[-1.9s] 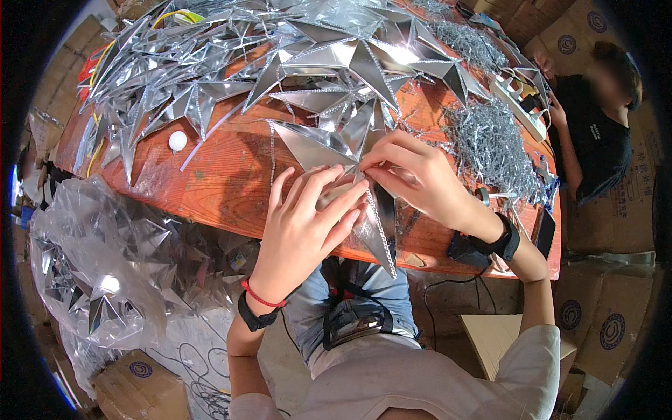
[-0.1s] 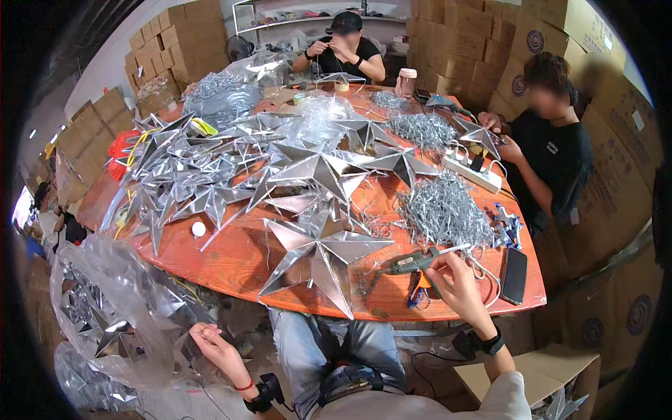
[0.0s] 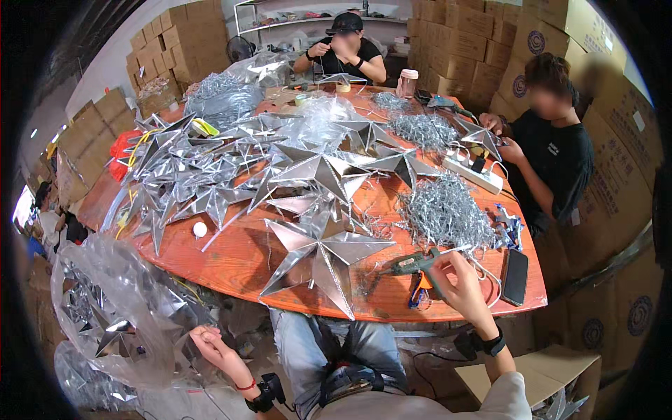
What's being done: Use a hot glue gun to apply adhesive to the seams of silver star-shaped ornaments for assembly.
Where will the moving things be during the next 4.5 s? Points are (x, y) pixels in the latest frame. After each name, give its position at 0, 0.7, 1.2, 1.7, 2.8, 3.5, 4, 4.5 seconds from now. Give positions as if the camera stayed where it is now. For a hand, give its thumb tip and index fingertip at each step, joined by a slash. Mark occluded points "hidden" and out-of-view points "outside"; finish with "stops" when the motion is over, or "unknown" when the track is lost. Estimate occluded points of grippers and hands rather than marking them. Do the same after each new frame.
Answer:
large silver star ornament: (320, 241) (320, 241) (320, 241) (320, 240) (299, 268) (264, 244) (323, 249) (326, 238)
dark green hot glue gun: (416, 262) (420, 263) (436, 263) (436, 263) (444, 261) (453, 249) (468, 252) (420, 253)
left hand: (204, 331)/(211, 331) (249, 307)/(256, 321) (305, 301)/(311, 299) (304, 281)/(319, 289) (256, 287)/(262, 304) (231, 274)/(230, 266) (275, 263)/(284, 262) (280, 252)/(291, 251)
right hand: (434, 272)/(438, 265) (430, 281)/(442, 265) (433, 284)/(439, 270) (430, 281)/(436, 274) (436, 279)/(443, 272) (440, 269)/(448, 259) (454, 271)/(459, 260) (414, 278)/(418, 266)

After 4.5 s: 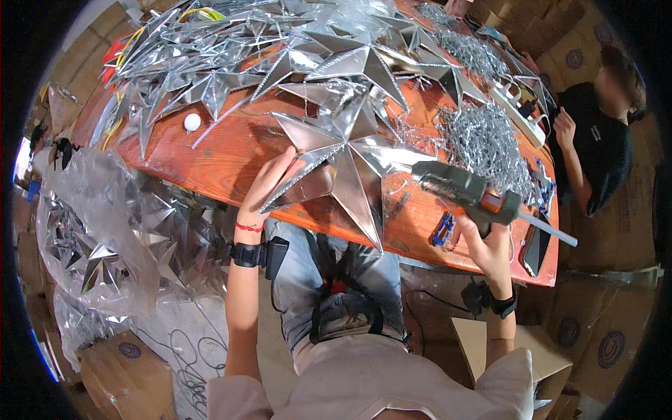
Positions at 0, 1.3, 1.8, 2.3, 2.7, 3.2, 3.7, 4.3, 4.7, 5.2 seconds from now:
dark green hot glue gun: (464, 189) (416, 152) (417, 151) (416, 153) (419, 161) (423, 173) (427, 188) (434, 210) (440, 221) (445, 238)
left hand: (286, 155)/(300, 155) (263, 147)/(273, 162) stops
right hand: (452, 218)/(458, 205) (416, 179)/(427, 165) (416, 177)/(424, 163) (416, 181)/(424, 166) (421, 188)/(428, 172) (424, 199)/(430, 182) (427, 214)/(435, 197) (435, 234)/(444, 218) (443, 249)/(450, 235) (448, 263)/(455, 242)

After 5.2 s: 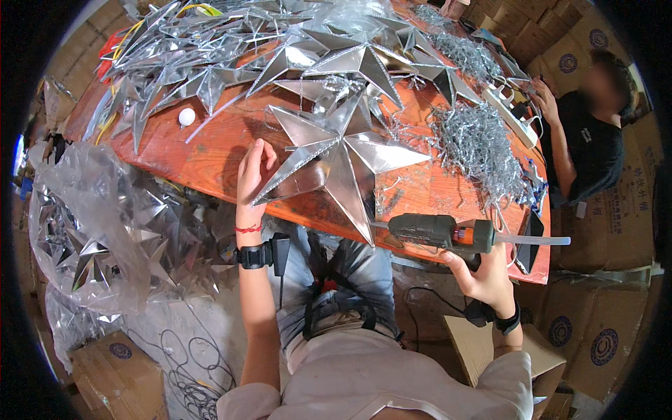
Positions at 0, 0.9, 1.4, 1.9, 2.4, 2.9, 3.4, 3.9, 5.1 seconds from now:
dark green hot glue gun: (441, 232) (440, 252) (463, 216) (432, 199) (438, 199) stops
left hand: (257, 142)/(268, 157) (258, 141)/(265, 157) (185, 191)/(184, 181) (298, 270)/(306, 254) (339, 275)/(352, 251) (358, 287)/(363, 282) (355, 288)/(360, 292) stops
right hand: (443, 257)/(450, 237) (443, 276)/(450, 253) (461, 237)/(472, 212) (443, 212)/(452, 205) (451, 217)/(459, 213) (539, 178)/(543, 173) (513, 187)/(516, 178) (530, 144)/(535, 136) (511, 160)/(509, 170)

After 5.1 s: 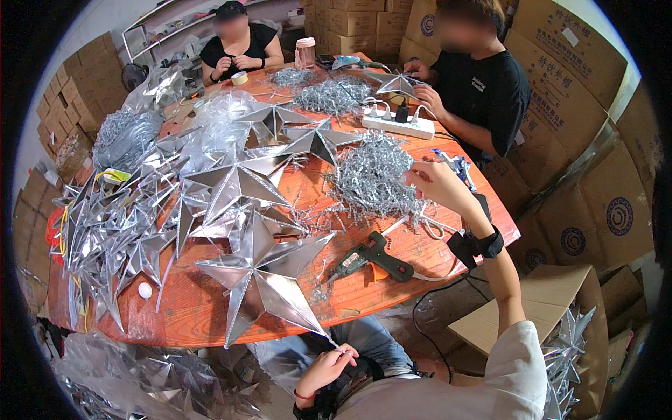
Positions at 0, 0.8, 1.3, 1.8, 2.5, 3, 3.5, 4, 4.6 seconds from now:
thin silver tinsel strip: (333, 342) (330, 340) (325, 337) (337, 336) (344, 342) (354, 344) (350, 347) (353, 349) (307, 308)
left hand: (351, 353)/(356, 355) (343, 350)/(349, 355) (331, 347)/(342, 348) (340, 350)/(351, 360) (359, 357)/(371, 351) (369, 359)/(387, 350) (360, 347)/(389, 333) (376, 374)/(411, 370) (244, 339)/(246, 328)
right hand: (408, 176)/(413, 184) (419, 131)/(423, 139) (399, 100)/(401, 101) (317, 186)/(322, 175) (362, 328)/(365, 314) (381, 331)/(381, 322) (394, 343)/(392, 333) (399, 363)/(389, 359) (300, 278)/(290, 271)

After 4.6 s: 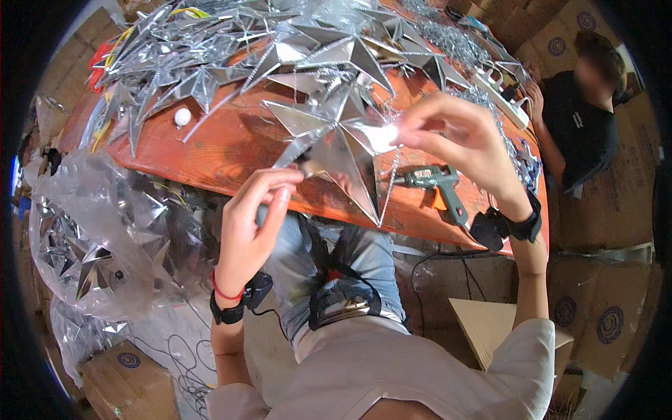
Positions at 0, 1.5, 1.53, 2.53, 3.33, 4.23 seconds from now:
large silver star ornament: (337, 124) (334, 137) (334, 136) (336, 129) (342, 124) (342, 124)
thin silver tinsel strip: (392, 181) (356, 179) (356, 178) (354, 178) (362, 175) (362, 175)
left hand: (287, 190)/(296, 180) (320, 166)/(339, 141) (320, 166)/(339, 141) (319, 158)/(327, 128) (218, 238)/(221, 243) (270, 217)/(270, 220)
right hand: (409, 143)/(402, 132) (345, 126)/(339, 122) (346, 127)/(340, 122) (345, 120)/(333, 115) (456, 212)/(450, 197) (451, 203)/(446, 190)

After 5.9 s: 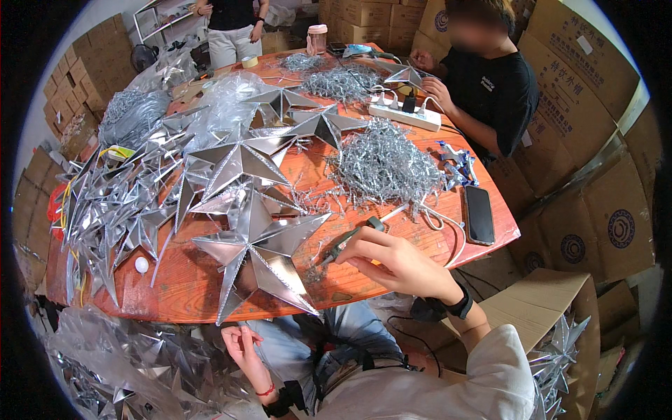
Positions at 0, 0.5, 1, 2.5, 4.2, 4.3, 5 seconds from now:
dark green hot glue gun: (350, 238) (350, 238) (350, 238) (368, 238) (347, 209) (350, 208) (396, 217)
thin silver tinsel strip: (284, 280) (284, 280) (284, 280) (284, 280) (284, 280) (284, 280) (269, 291)
left hand: (242, 328)/(242, 334) (250, 324)/(252, 323) (240, 329)/(235, 331) (214, 325)/(210, 329) (215, 336)/(200, 327) (218, 336)/(200, 326) (223, 311)/(210, 302)
right hand: (357, 267)/(346, 260) (357, 266)/(346, 259) (371, 237)/(370, 221) (384, 254)/(395, 233) (349, 238)/(345, 233) (350, 237)/(345, 233) (390, 239)/(388, 248)

